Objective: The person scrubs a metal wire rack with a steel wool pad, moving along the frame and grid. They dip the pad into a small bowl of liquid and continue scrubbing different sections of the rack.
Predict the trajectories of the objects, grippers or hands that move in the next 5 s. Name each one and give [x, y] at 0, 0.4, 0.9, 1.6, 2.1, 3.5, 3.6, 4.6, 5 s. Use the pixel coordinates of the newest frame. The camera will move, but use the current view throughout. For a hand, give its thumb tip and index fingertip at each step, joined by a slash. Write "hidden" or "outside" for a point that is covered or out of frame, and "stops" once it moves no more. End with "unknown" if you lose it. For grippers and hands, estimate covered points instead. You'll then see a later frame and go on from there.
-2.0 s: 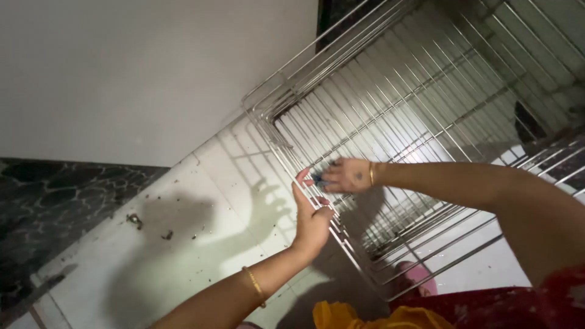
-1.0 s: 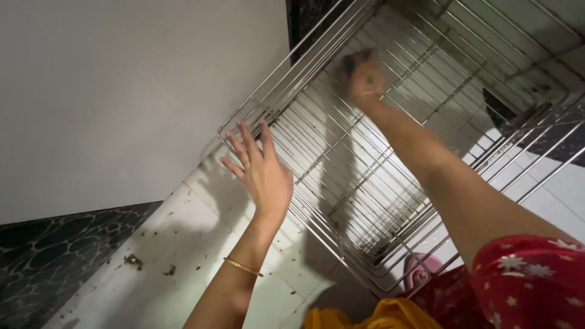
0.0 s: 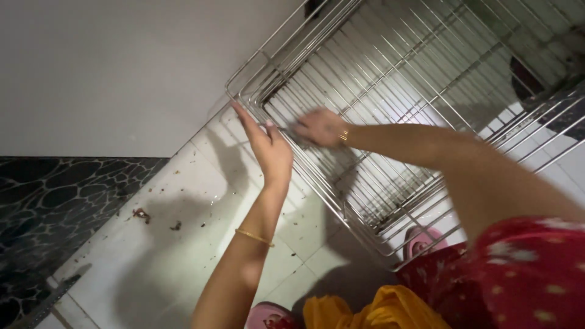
blue-grey steel wool scrubbing pad: [297, 133] [296, 120] [374, 196] [331, 152] [314, 176] [307, 159] [318, 169] [270, 96] [280, 87]
left hand: [268, 122]/[231, 99] [267, 121]/[234, 106] [288, 147]/[251, 118] [279, 132]/[244, 105] [259, 121]/[257, 109] [256, 132]/[273, 120] [258, 133]/[271, 120] [272, 122]/[272, 111] [275, 119]/[274, 108]
right hand: [308, 140]/[296, 129] [311, 135]/[303, 128] [375, 202]/[373, 195] [334, 151]/[334, 147] [302, 150]/[300, 150] [305, 157]/[300, 150] [315, 165]/[309, 160] [273, 112]/[265, 97] [289, 92]/[289, 82]

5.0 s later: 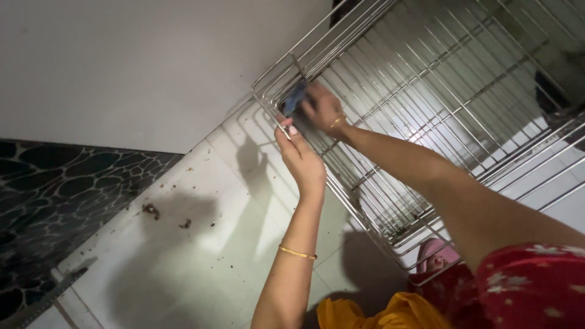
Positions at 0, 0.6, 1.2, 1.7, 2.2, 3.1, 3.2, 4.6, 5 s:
blue-grey steel wool scrubbing pad: [295, 97] [280, 121] [284, 129] [326, 137] [305, 110] [279, 122] [276, 125] [288, 118] [277, 122]
left hand: [291, 130]/[291, 120] [291, 157]/[290, 145] [285, 160]/[282, 147] [285, 161]/[253, 146] [262, 140]/[229, 120] stops
right hand: [304, 102]/[304, 92] [277, 118]/[279, 122] [281, 123]/[285, 127] [328, 144]/[316, 122] [296, 120]/[303, 110] [274, 117]/[276, 112] [270, 122]/[271, 118] [291, 108]/[296, 113] [278, 108]/[288, 117]

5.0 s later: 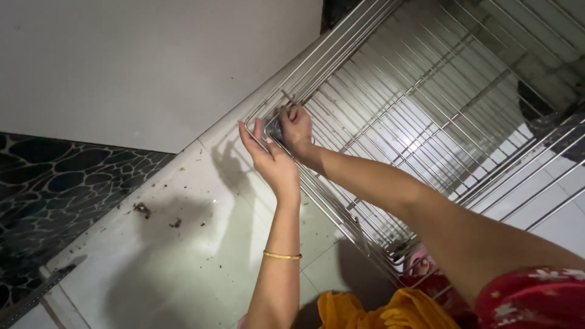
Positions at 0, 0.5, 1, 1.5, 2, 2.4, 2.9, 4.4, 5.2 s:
blue-grey steel wool scrubbing pad: [281, 124] [293, 123] [285, 122] [276, 130] [278, 129] [279, 119] [272, 124] [282, 131] [287, 164]
left hand: [270, 142]/[237, 121] [268, 142]/[234, 119] [268, 142]/[235, 120] [269, 141]/[236, 119] [267, 146]/[233, 123] [271, 146]/[249, 123] [275, 148]/[251, 125] [278, 155]/[250, 135] [264, 151]/[266, 144]
right hand: [282, 111]/[292, 120] [295, 111]/[310, 118] [293, 105]/[298, 111] [283, 116]/[292, 122] [278, 118]/[291, 122] [273, 119]/[281, 106] [272, 118]/[274, 108] [280, 129]/[273, 117] [288, 165]/[281, 159]

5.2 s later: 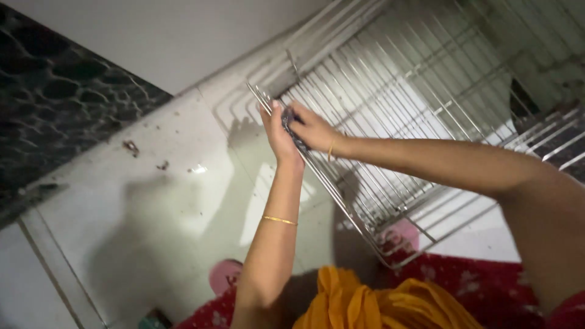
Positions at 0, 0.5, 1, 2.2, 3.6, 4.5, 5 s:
blue-grey steel wool scrubbing pad: [292, 126] [299, 142] [347, 151] [369, 91] [342, 56] [329, 75] [409, 13]
left hand: [273, 108]/[275, 103] [272, 76]/[275, 74] [298, 108]/[288, 108] [362, 115]/[346, 80] [319, 89]/[297, 39] [322, 89]/[302, 38] [324, 89]/[304, 37]
right hand: [294, 128]/[287, 121] [299, 134]/[305, 131] [334, 153]/[336, 147] [373, 98]/[356, 92] [345, 71]/[336, 61] [333, 102]/[323, 76] [402, 31]/[400, 25]

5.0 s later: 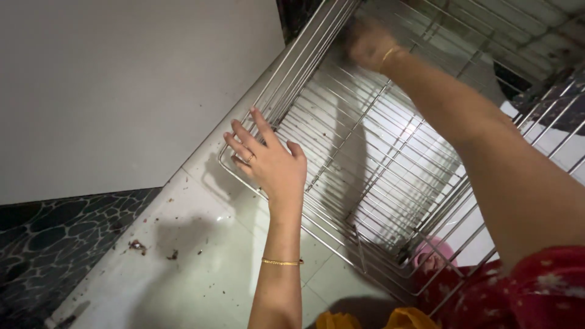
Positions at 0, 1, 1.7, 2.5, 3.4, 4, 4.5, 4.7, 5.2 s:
blue-grey steel wool scrubbing pad: [351, 38] [288, 129] [298, 114] [292, 110] [296, 117] [306, 101] [292, 99] [282, 120] [266, 129]
left hand: [289, 145]/[251, 109] [280, 145]/[243, 113] [283, 145]/[242, 117] [282, 146]/[244, 115] [282, 144]/[245, 113] [280, 144]/[245, 113] [277, 145]/[248, 112] [274, 146]/[251, 112] [257, 138]/[245, 109]
right hand: [351, 56]/[347, 51] [301, 141]/[286, 133] [306, 124]/[295, 112] [303, 126]/[291, 123] [296, 157]/[291, 143] [305, 105]/[311, 91] [293, 112]/[293, 100] [286, 121]/[288, 110] [267, 135]/[270, 123]

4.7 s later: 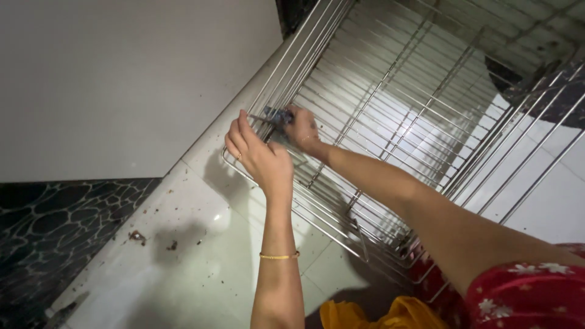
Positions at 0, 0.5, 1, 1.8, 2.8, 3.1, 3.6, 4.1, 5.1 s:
blue-grey steel wool scrubbing pad: [279, 119] [262, 128] [256, 133] [287, 151] [257, 127] [256, 134] [255, 138] [257, 128] [261, 134]
left hand: [267, 147]/[244, 113] [252, 138]/[238, 110] [252, 143]/[240, 113] [250, 143]/[237, 115] [254, 142]/[243, 121] [256, 144]/[250, 124] [257, 146]/[251, 126] [255, 146]/[248, 125] [261, 142]/[251, 128]
right hand: [283, 121]/[285, 109] [263, 135]/[266, 123] [254, 141]/[254, 129] [289, 129]/[284, 139] [256, 130]/[250, 129] [250, 142]/[246, 142] [251, 146]/[252, 152] [258, 123]/[255, 129] [256, 129]/[258, 139]

